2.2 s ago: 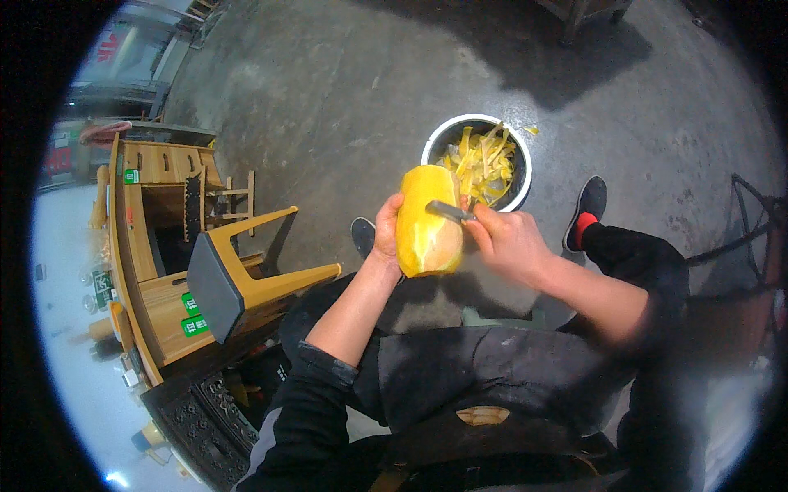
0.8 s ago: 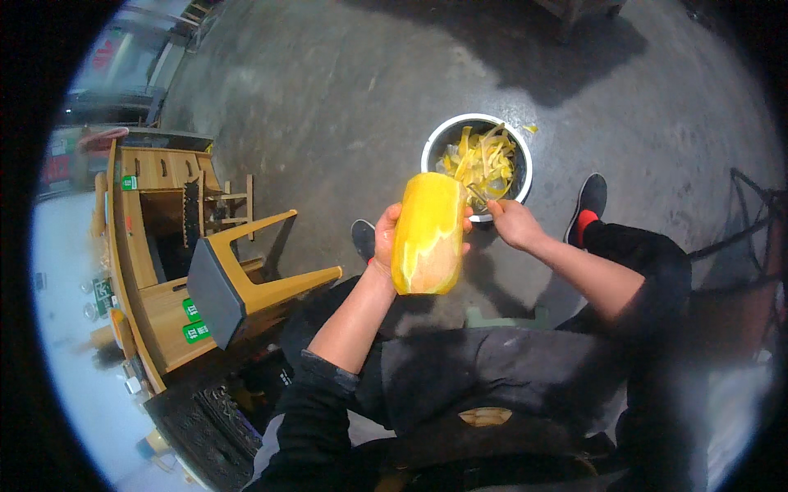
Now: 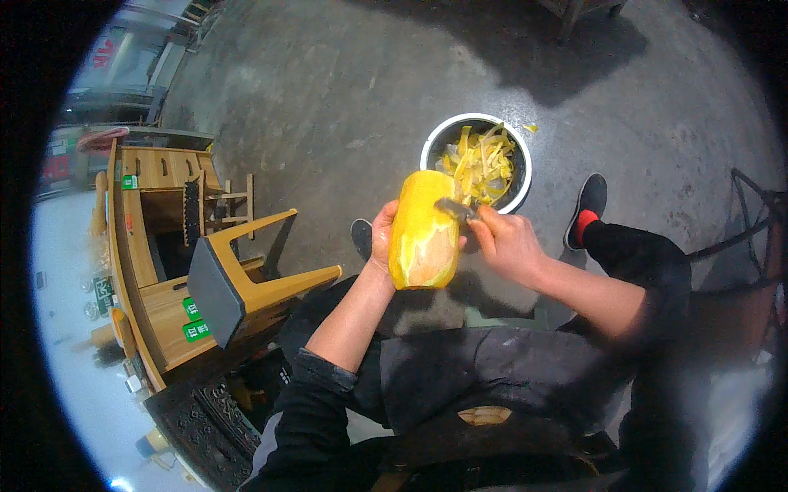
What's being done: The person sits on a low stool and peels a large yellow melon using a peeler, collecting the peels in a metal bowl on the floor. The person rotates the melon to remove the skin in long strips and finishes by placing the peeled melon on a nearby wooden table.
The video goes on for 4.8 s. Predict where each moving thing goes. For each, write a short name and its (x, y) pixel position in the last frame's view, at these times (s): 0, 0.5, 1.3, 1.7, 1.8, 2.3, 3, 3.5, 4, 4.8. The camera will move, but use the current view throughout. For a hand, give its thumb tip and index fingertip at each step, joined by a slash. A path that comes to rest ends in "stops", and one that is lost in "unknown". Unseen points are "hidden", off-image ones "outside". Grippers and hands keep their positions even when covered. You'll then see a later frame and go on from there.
large yellow melon: (425, 230) (423, 230) (438, 210) (440, 215) (440, 223) (439, 235) (440, 249) (440, 239) (436, 244) (438, 247)
metal peeler: (458, 210) (487, 178) (472, 179) (464, 178) (461, 179) (451, 211) (456, 188) (445, 222) (449, 215) (446, 206)
left hand: (395, 198)/(447, 188) (391, 198)/(450, 185) (402, 194)/(432, 182) (416, 189)/(425, 166) (421, 188)/(432, 175) (422, 187)/(444, 189) (421, 193)/(449, 200) (407, 184)/(436, 193) (407, 187)/(442, 195) (411, 190)/(437, 198)
right hand: (475, 220)/(483, 220) (492, 192)/(490, 207) (462, 196)/(460, 212) (451, 206)/(456, 225) (451, 210)/(459, 230) (471, 220)/(484, 219) (476, 198)/(489, 200) (467, 225)/(475, 224) (469, 217)/(478, 216) (463, 213)/(473, 214)

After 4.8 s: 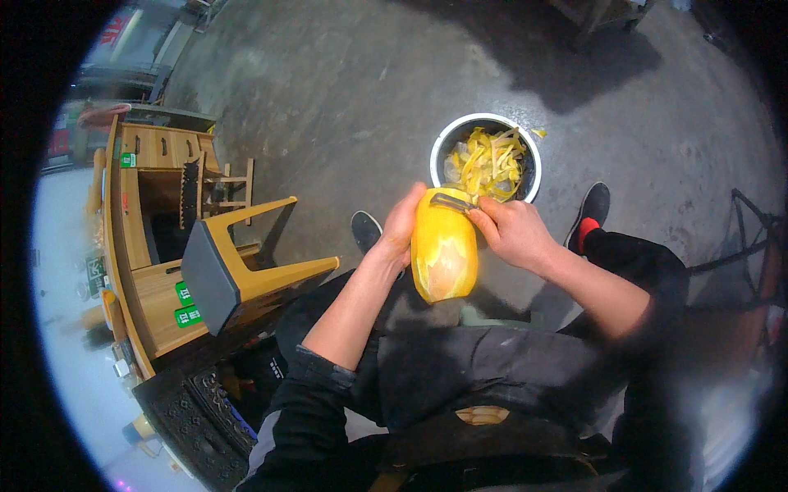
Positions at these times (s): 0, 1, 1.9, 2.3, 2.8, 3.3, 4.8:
large yellow melon: (445, 245) (441, 239) (438, 239) (432, 236) (440, 203) (461, 205) (443, 236)
metal peeler: (457, 204) (472, 191) (468, 188) (489, 177) (490, 176) (505, 137) (473, 157)
left hand: (420, 185)/(446, 196) (410, 180)/(445, 191) (412, 184)/(446, 193) (403, 180)/(441, 188) (381, 182)/(405, 175) (400, 180)/(459, 178) (417, 215)/(479, 199)
right hand: (474, 212)/(483, 214) (487, 205)/(497, 210) (479, 203)/(487, 206) (489, 190)/(485, 211) (475, 209)/(476, 217) (505, 154)/(506, 178) (479, 171)/(474, 167)

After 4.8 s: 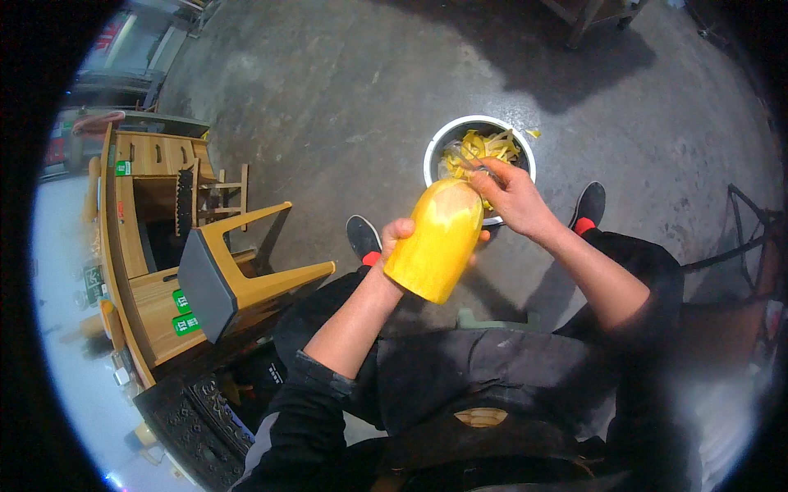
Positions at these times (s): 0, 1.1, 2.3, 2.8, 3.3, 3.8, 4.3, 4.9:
metal peeler: (465, 161) (462, 193) (484, 200) (454, 214) (479, 185) (453, 210) (477, 184) (485, 188)
left hand: (410, 221)/(473, 203) (417, 216)/(461, 204) (420, 215)/(460, 207) (424, 214)/(451, 213) (424, 206)/(454, 210) (430, 212)/(451, 213) (425, 216)/(453, 214) (432, 225)/(460, 220)
right hand: (472, 176)/(467, 171) (483, 210)/(490, 207) (493, 203)/(497, 213) (473, 227)/(485, 228) (490, 199)/(495, 206) (474, 224)/(485, 223) (486, 198)/(492, 203) (492, 195)/(502, 197)

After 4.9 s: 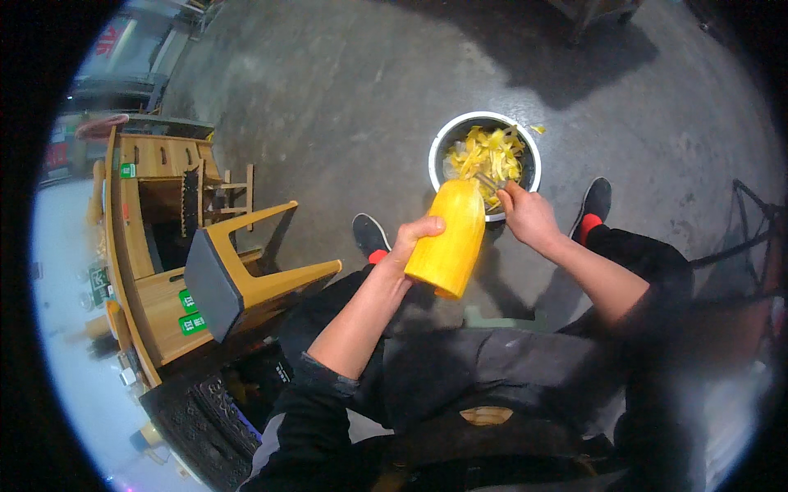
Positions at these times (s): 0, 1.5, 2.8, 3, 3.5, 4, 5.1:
large yellow melon: (447, 239) (442, 242) (430, 234) (430, 235) (428, 240) (423, 239) (430, 251)
metal peeler: (490, 184) (487, 197) (452, 211) (453, 204) (482, 181) (456, 210) (466, 195)
left hand: (438, 222)/(466, 216) (426, 218)/(471, 208) (412, 211)/(450, 202) (413, 211)/(449, 204) (405, 215)/(457, 198) (397, 212)/(449, 203) (405, 227)/(463, 211)
right hand: (498, 191)/(508, 193) (494, 204)/(502, 209) (472, 224)/(483, 220) (473, 217)/(484, 217) (493, 197)/(496, 200) (476, 225)/(483, 220) (486, 212)/(494, 214)

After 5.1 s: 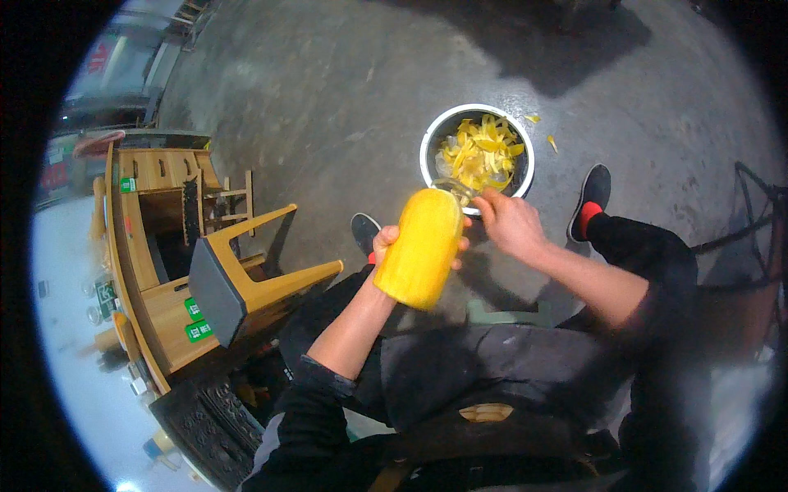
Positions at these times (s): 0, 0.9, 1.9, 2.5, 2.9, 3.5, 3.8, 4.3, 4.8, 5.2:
metal peeler: (458, 189) (454, 192) (477, 197) (482, 192) (451, 207) (477, 184) (446, 219) (481, 185) (450, 212) (485, 199)
left hand: (394, 226)/(454, 206) (390, 225)/(450, 206) (389, 226)/(454, 204) (386, 245)/(455, 211) (394, 243)/(450, 219) (387, 227)/(447, 203) (383, 215)/(445, 200) (387, 221)/(460, 201) (382, 211)/(452, 204) (382, 213)/(449, 197)
right hand: (479, 206)/(488, 208) (474, 210)/(483, 212) (486, 205)/(490, 214) (489, 200)/(496, 212) (475, 223)/(483, 224) (488, 206)/(492, 211) (466, 232)/(472, 224) (491, 192)/(496, 203) (470, 227)/(479, 222) (492, 202)/(497, 223)

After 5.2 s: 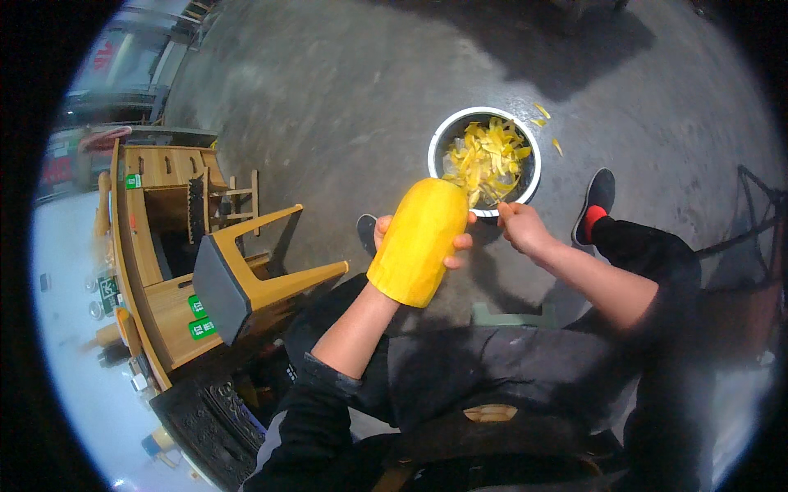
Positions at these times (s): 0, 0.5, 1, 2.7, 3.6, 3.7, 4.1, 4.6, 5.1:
large yellow melon: (420, 242) (421, 236) (420, 232) (416, 212) (441, 194) (443, 197) (441, 236) (433, 231) (432, 233)
metal peeler: (491, 200) (454, 221) (495, 184) (454, 201) (493, 122) (491, 122) (467, 142) (464, 195) (458, 199)
left hand: (392, 211)/(458, 197) (389, 204)/(447, 193) (391, 206)/(455, 187) (383, 197)/(413, 164) (371, 181)/(439, 164) (373, 183)/(448, 169) (416, 195)/(479, 186) (407, 197)/(459, 190) (407, 198)/(458, 192)
right hand: (499, 204)/(503, 225) (476, 231)/(482, 225) (501, 195)/(502, 204) (474, 210)/(467, 245) (485, 156)/(476, 162) (486, 154)/(477, 164) (466, 173)/(471, 178) (485, 210)/(494, 205) (481, 212)/(493, 210)

